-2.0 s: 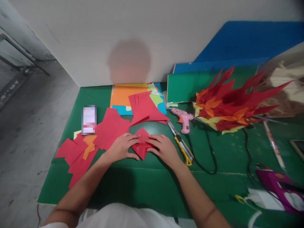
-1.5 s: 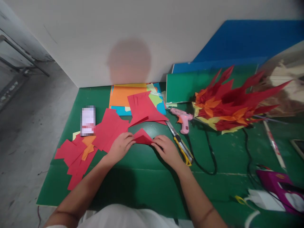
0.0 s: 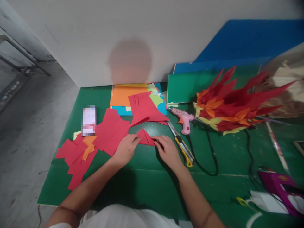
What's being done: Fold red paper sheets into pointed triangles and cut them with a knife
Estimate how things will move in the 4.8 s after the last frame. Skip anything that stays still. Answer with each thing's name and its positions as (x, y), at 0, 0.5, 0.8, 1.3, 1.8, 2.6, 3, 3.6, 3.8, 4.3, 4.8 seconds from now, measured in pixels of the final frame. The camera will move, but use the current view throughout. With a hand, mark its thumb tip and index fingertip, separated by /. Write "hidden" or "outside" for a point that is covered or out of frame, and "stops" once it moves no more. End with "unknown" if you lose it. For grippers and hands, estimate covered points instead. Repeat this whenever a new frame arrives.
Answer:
small folded red paper triangle: (144, 138) (149, 141) (150, 141) (152, 148) (143, 141) (145, 143) (144, 143) (143, 145) (144, 146) (151, 145) (152, 147)
left hand: (137, 143)/(142, 139) (147, 145)/(149, 136) (148, 146)/(149, 136) (154, 145)/(153, 153) (146, 138)/(144, 137) (136, 132)/(138, 130) (137, 131)/(137, 131) (135, 132)/(134, 134) (135, 131)/(133, 133) (138, 132)/(134, 130) (142, 134)/(139, 132)
right hand: (156, 141)/(151, 139) (156, 145)/(152, 137) (156, 143)/(153, 140) (153, 141)/(155, 143) (151, 141)/(153, 143) (153, 140)/(155, 145) (153, 140)/(154, 145) (152, 141)/(153, 146) (152, 141)/(154, 146) (158, 137)/(159, 141) (158, 138)/(159, 142)

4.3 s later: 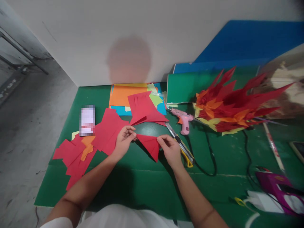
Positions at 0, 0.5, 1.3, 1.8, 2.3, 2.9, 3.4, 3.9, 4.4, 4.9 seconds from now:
small folded red paper triangle: (150, 145) (151, 148) (153, 140) (151, 136) (149, 141) (150, 139) (149, 138) (145, 141) stops
left hand: (137, 133)/(134, 130) (141, 134)/(138, 132) (147, 141)/(142, 131) (148, 142)/(142, 137) (146, 139)/(147, 137) (153, 154)/(157, 140) (145, 137)/(148, 135) (142, 140)/(140, 138) (142, 139)/(143, 141) (144, 146)/(143, 140)
right hand: (158, 137)/(158, 141) (158, 138)/(158, 143) (163, 135)/(162, 141) (161, 136)/(162, 141) (158, 138)/(158, 142) (157, 141)/(158, 143) (158, 139)/(157, 137) (154, 143)/(152, 138) (151, 142)/(148, 136) (149, 144)/(147, 134)

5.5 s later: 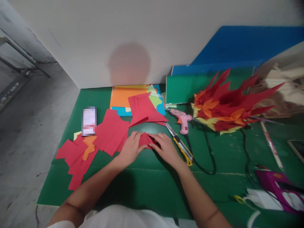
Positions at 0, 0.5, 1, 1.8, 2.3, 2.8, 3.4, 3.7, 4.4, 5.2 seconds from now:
left hand: (145, 143)/(144, 134) (140, 138)/(142, 135) (140, 137)/(140, 139) (141, 141)/(141, 143) (141, 144)/(142, 144) (140, 144)/(143, 142) (140, 144)/(143, 144) (141, 145)/(143, 144) (137, 153)/(145, 147) (138, 153)/(145, 146)
right hand: (149, 143)/(147, 135) (151, 140)/(149, 137) (150, 140)/(147, 139) (152, 141)/(148, 143) (150, 142)/(148, 145) (151, 142)/(145, 141) (152, 143)/(145, 143) (151, 143)/(145, 142) stops

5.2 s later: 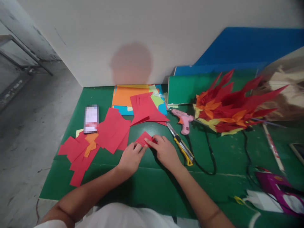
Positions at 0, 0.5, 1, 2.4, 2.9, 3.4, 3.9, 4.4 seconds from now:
small folded red paper triangle: (144, 139) (145, 140) (144, 135) (144, 126) stops
pile of folded red paper triangles: (146, 110) (146, 110) (149, 109) (152, 109) (154, 107) (154, 107) (156, 107) (157, 105)
left hand: (139, 152)/(146, 146) (137, 152)/(146, 145) (141, 125)/(145, 125) (137, 110)/(151, 105) (139, 112)/(142, 113) (134, 113)/(141, 110) (135, 111)/(142, 111) (137, 112)/(138, 110)
right hand: (155, 144)/(145, 139) (156, 146)/(148, 139) (148, 146)/(144, 138) (141, 139)/(142, 129) stops

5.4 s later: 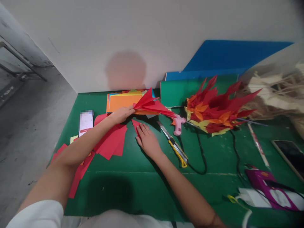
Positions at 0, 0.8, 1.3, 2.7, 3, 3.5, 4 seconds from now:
pile of folded red paper triangles: (151, 106) (151, 107) (151, 112) stops
bunch of red paper strips: (112, 142) (112, 142) (112, 142) (111, 143) (110, 145) (108, 148) (106, 151)
left hand: (128, 113)/(133, 114) (130, 117)/(132, 118) (133, 119)/(137, 118) (125, 148)/(119, 131) (125, 147)/(126, 134) (125, 146)/(125, 134) (126, 143)/(126, 130)
right hand: (137, 136)/(136, 127) (124, 133)/(131, 121) (146, 125)/(143, 125) (148, 138)/(146, 140) (146, 139)/(146, 141) (161, 188)/(161, 192) (149, 141)/(143, 139)

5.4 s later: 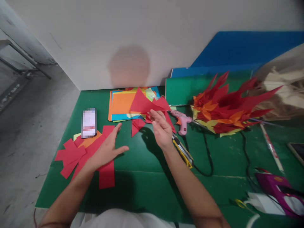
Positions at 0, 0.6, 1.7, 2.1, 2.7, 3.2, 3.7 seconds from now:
large creased red paper sheet: (143, 104) (143, 136) (139, 135) (143, 133) (145, 135) (141, 144) (140, 146)
left hand: (127, 145)/(121, 124) (141, 137)/(134, 140) (144, 151)/(141, 146) (138, 139)/(134, 134) (132, 135)/(124, 123) (130, 134)/(130, 131) (132, 137)/(133, 135)
right hand: (154, 121)/(150, 111) (157, 130)/(163, 124) (136, 161)/(146, 127) (151, 137)/(150, 131) (154, 135)/(155, 126) (153, 137)/(159, 121) (148, 149)/(141, 148)

